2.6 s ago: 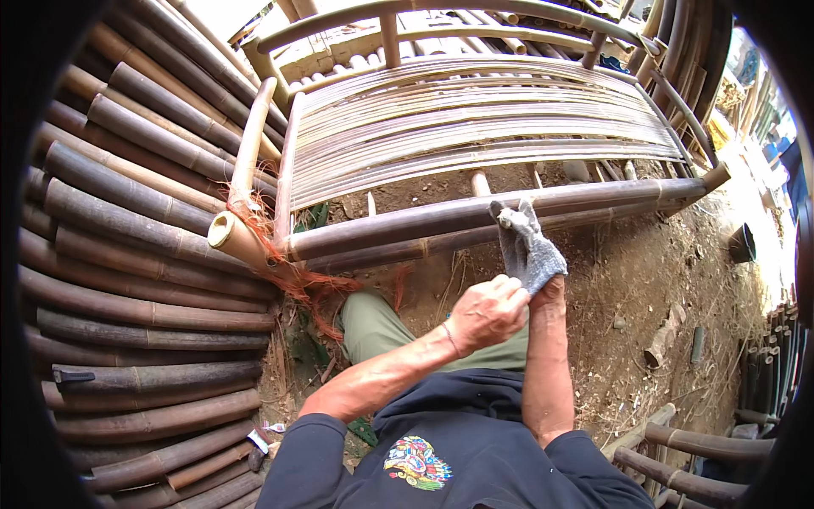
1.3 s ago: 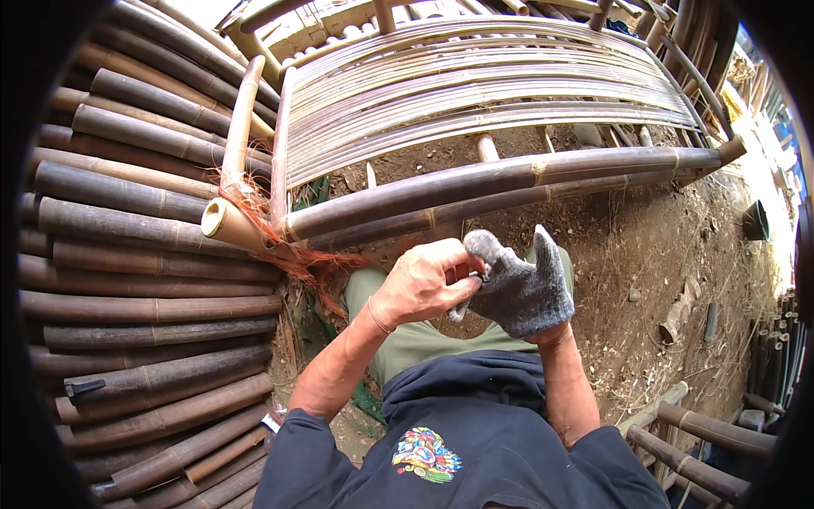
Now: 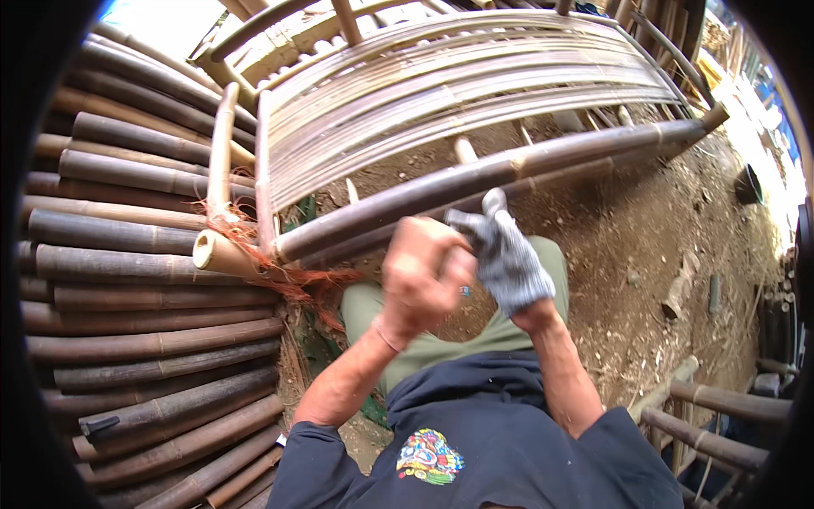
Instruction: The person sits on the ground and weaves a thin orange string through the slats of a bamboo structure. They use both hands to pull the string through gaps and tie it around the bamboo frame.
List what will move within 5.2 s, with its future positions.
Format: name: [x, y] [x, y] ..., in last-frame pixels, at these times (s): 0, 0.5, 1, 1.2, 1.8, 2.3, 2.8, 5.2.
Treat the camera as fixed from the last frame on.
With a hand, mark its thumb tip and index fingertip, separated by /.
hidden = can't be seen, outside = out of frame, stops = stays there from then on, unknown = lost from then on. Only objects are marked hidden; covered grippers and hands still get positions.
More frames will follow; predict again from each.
thin orange string: [282, 275] [282, 275] [282, 275] [282, 275] [282, 275] [282, 275] [282, 275] [275, 251]
left hand: [467, 260]/[460, 247] [542, 274]/[539, 268] [518, 256]/[508, 238] [502, 255]/[502, 242] [478, 279]/[468, 263] [447, 164]/[429, 160] [502, 141]/[499, 132] [295, 181]/[284, 187]
right hand: [498, 238]/[473, 220] [533, 189]/[516, 169] [575, 165]/[525, 130] [553, 167]/[507, 141] [529, 159]/[441, 147] [538, 147]/[465, 131] [452, 115]/[473, 104] [644, 51]/[651, 41]

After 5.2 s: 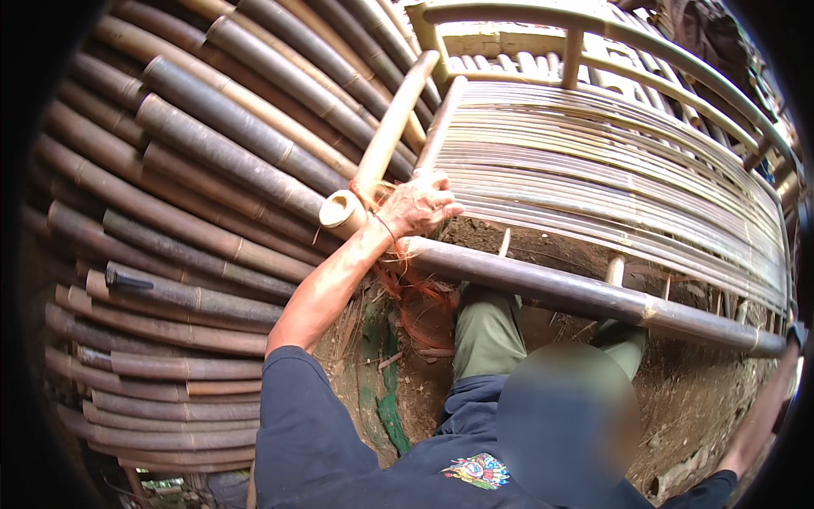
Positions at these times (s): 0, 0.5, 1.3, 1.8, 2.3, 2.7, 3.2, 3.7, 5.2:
thin orange string: [402, 252] [415, 267] [502, 274] [448, 230] [445, 278] [415, 300] [468, 300] [408, 272] [575, 309]
left hand: [462, 210]/[446, 205] [464, 220]/[464, 179] [520, 245]/[522, 225] outside [490, 111]/[485, 120] outside [459, 309]/[461, 275] [380, 254]/[381, 255] [243, 141]/[235, 149]
right hand: [784, 270]/[794, 262] [505, 244]/[500, 234] [579, 277]/[568, 260] [534, 299]/[531, 301] [469, 272]/[500, 210] [440, 326]/[447, 326] [503, 262]/[465, 282] [698, 334]/[706, 320] [711, 360]/[706, 357]

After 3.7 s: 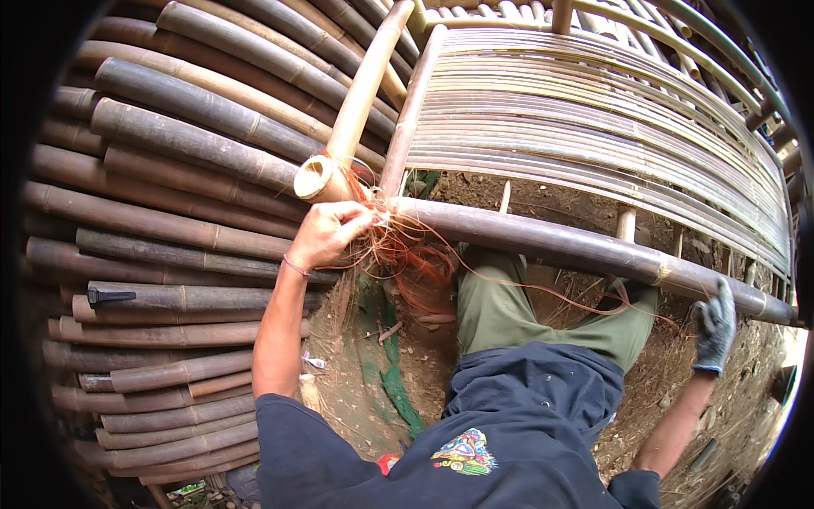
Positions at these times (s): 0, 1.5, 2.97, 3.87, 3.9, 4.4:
thin orange string: [404, 235] [599, 269] [596, 259] [598, 283] [604, 293] [580, 266]
left hand: [371, 219]/[372, 219] [211, 118]/[204, 128] [588, 235]/[606, 245] [602, 257]/[604, 261] [612, 265]/[610, 268] [566, 236]/[571, 235]
right hand: [715, 297]/[722, 283] [725, 325]/[721, 321] [584, 278]/[595, 265] [615, 303]/[616, 300] [614, 306]/[617, 302] [626, 317]/[627, 321]

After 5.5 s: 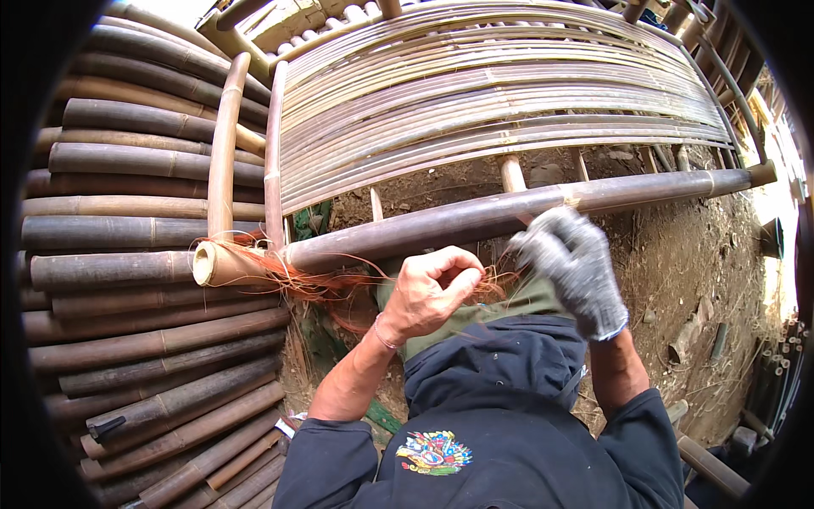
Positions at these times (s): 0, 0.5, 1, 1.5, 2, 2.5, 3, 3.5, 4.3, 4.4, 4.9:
thin orange string: [491, 282] [460, 268] [450, 282] [402, 253] [403, 245] [411, 258] [421, 249] [331, 271] [397, 272] [428, 271] [435, 270]
left hand: [473, 277]/[475, 274] [437, 261]/[443, 261] [425, 279]/[430, 265] [375, 238]/[378, 236] [342, 229]/[342, 232] [382, 230]/[382, 228] [414, 262]/[413, 255] [215, 290]/[215, 283] [353, 270]/[358, 261] [402, 271]/[403, 260] [407, 285]/[411, 279]
right hand: [534, 240]/[530, 239] [668, 263]/[697, 225] [580, 237]/[574, 248] [729, 213]/[728, 240] [750, 250]/[749, 262] [499, 265]/[495, 221] [428, 262]/[432, 262] [575, 209]/[574, 209] [612, 284]/[606, 221] [476, 282]/[460, 245] [464, 254]/[451, 243]

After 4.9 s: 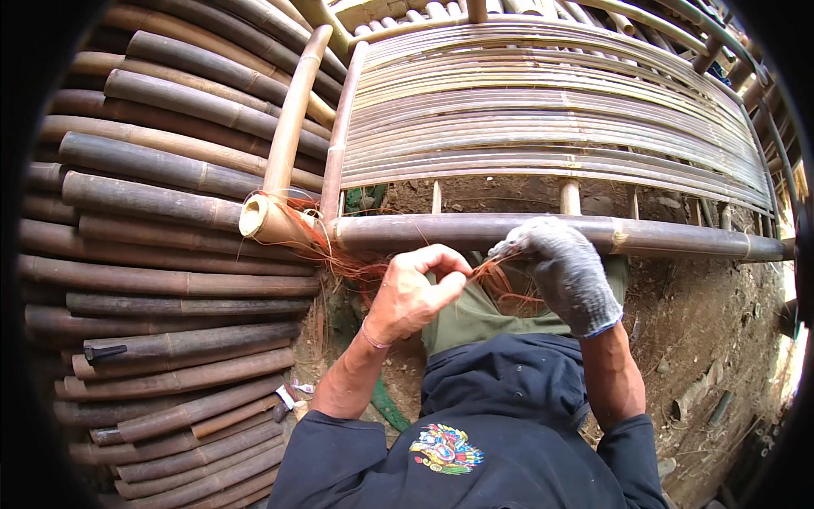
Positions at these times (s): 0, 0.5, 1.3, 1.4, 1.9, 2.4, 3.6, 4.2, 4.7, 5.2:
thin orange string: [490, 270] [509, 277] [495, 290] [499, 284] [398, 241] [473, 245] [485, 263] [472, 265] [429, 244] [404, 234]
left hand: [460, 279]/[464, 273] [503, 286]/[503, 278] [487, 290]/[487, 287] [490, 291]/[490, 290] [314, 185]/[314, 193] [472, 237]/[469, 243] [463, 284]/[470, 266] [440, 257]/[444, 259] [332, 222]/[336, 221] [340, 203]/[346, 203]
right hand: [519, 261]/[510, 248] [528, 264]/[521, 260] [513, 281]/[508, 288] [516, 276]/[510, 282] [580, 328]/[578, 331] [485, 242]/[481, 229] [488, 271]/[489, 249] [530, 276]/[528, 242] [638, 252]/[635, 232] [732, 329]/[740, 313]

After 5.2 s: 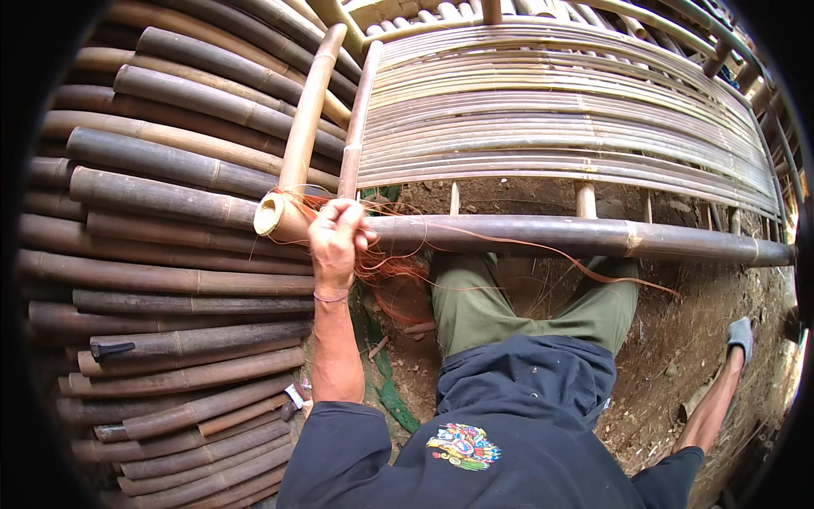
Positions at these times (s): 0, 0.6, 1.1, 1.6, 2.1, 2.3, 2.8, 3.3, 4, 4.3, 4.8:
thin orange string: [420, 237] [438, 240] [397, 215] [414, 209] [454, 201] [530, 266] [652, 299] [521, 343] [559, 336] [566, 247] [548, 262]
left hand: [356, 205]/[361, 206] [420, 229]/[421, 235] [378, 209]/[377, 210] [394, 202]/[390, 201] [338, 195]/[337, 196] [320, 199]/[312, 179] [671, 264]/[654, 284] [244, 173]/[243, 184] [298, 60]/[319, 52] [558, 246]/[558, 238] [528, 266]/[533, 258]
right hand: [739, 332]/[747, 316] [522, 255]/[518, 247] [774, 277]/[776, 263] [531, 283]/[565, 187] [753, 250]/[757, 233] [793, 270]/[794, 256] unknown

